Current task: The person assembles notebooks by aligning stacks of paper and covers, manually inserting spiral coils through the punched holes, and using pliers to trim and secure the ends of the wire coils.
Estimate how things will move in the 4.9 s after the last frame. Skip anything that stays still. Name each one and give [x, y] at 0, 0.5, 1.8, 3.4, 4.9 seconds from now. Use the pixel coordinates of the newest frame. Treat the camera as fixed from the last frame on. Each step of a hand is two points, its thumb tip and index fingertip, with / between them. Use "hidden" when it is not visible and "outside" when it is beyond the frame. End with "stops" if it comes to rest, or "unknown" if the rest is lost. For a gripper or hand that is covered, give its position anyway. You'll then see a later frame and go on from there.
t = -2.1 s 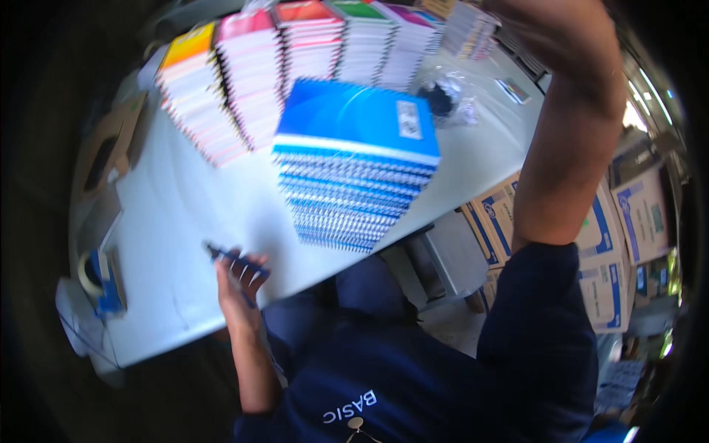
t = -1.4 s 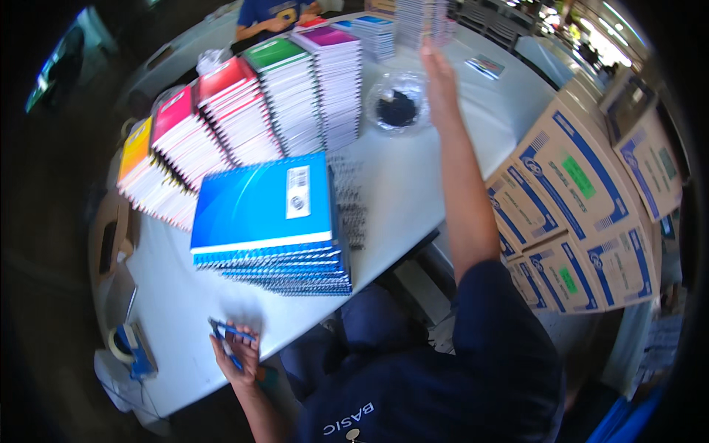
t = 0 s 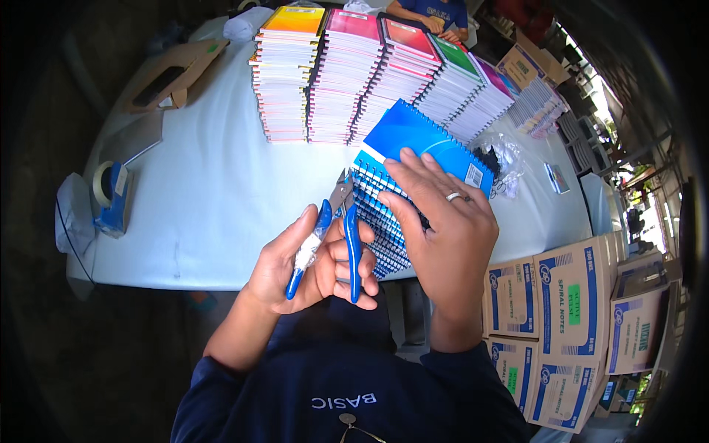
blue-handled cutting pliers: [338, 221] [337, 220] [340, 236] [332, 242] [328, 237]
left hand: [304, 204]/[368, 237] [324, 217]/[358, 227] [321, 223]/[361, 239] [306, 227]/[361, 250] [324, 245]/[334, 246]
right hand: [390, 195]/[398, 166] [392, 199]/[401, 160] [395, 216]/[402, 161] [387, 227]/[384, 153] unknown

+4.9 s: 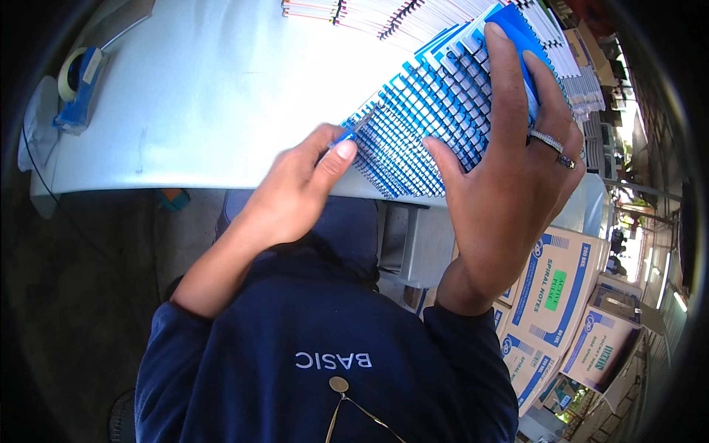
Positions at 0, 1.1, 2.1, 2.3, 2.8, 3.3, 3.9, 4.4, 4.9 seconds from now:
blue-handled cutting pliers: [351, 132] [358, 135] [343, 159] [350, 141] [329, 144] [329, 164] [338, 146] [333, 161] [326, 166]
left hand: [346, 141]/[353, 147] [346, 142]/[356, 148] [331, 141]/[357, 166] [337, 147]/[347, 165] [335, 149]/[340, 170] [317, 146]/[348, 178] [332, 150]/[338, 163] [328, 154]/[340, 168] [309, 140]/[353, 180]

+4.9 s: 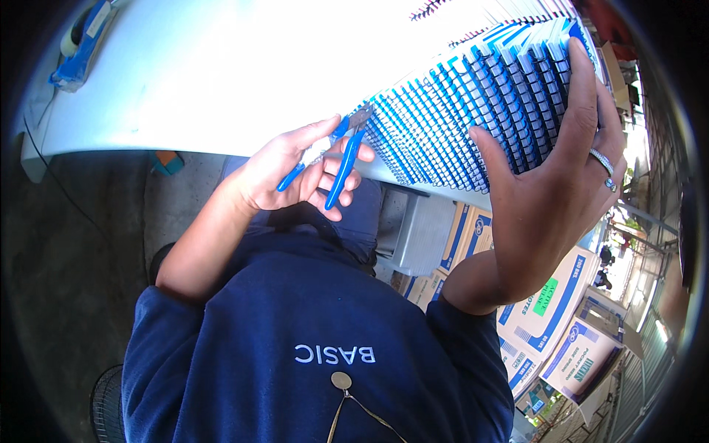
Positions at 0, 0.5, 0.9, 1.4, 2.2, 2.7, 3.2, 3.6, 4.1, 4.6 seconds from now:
blue-handled cutting pliers: [345, 141] [350, 147] [344, 139] [346, 145] [342, 137] [340, 138] [338, 137] [344, 125] [329, 140] [331, 145]
left hand: [329, 110]/[371, 159] [344, 122]/[361, 161] [330, 111]/[365, 157] [338, 123]/[363, 163] [345, 124]/[346, 152] [333, 110]/[363, 151] [328, 113]/[361, 152] [340, 131]/[323, 145] [324, 111]/[349, 156] [329, 121]/[349, 159]
right hand: [484, 120]/[558, 49] [487, 120]/[557, 48] [487, 120]/[560, 49] [488, 127]/[565, 52] outside outside outside [463, 371]/[451, 326] [392, 179]/[453, 157] [387, 184]/[427, 152]

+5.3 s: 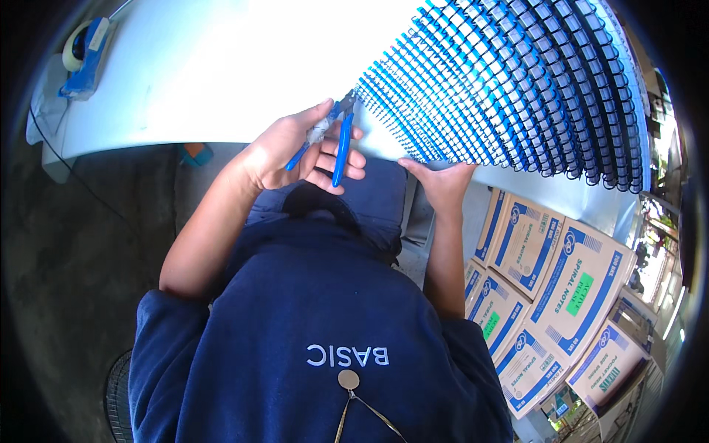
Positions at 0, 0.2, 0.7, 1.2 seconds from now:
blue-handled cutting pliers: [336, 124] [333, 127] [331, 121] [323, 117]
left hand: [327, 96]/[361, 138] [332, 102]/[343, 136] [326, 94]/[338, 128] [319, 99]/[323, 113]
right hand: [403, 157]/[455, 127] [401, 157]/[458, 129] [402, 154]/[466, 129] [401, 152]/[470, 128]

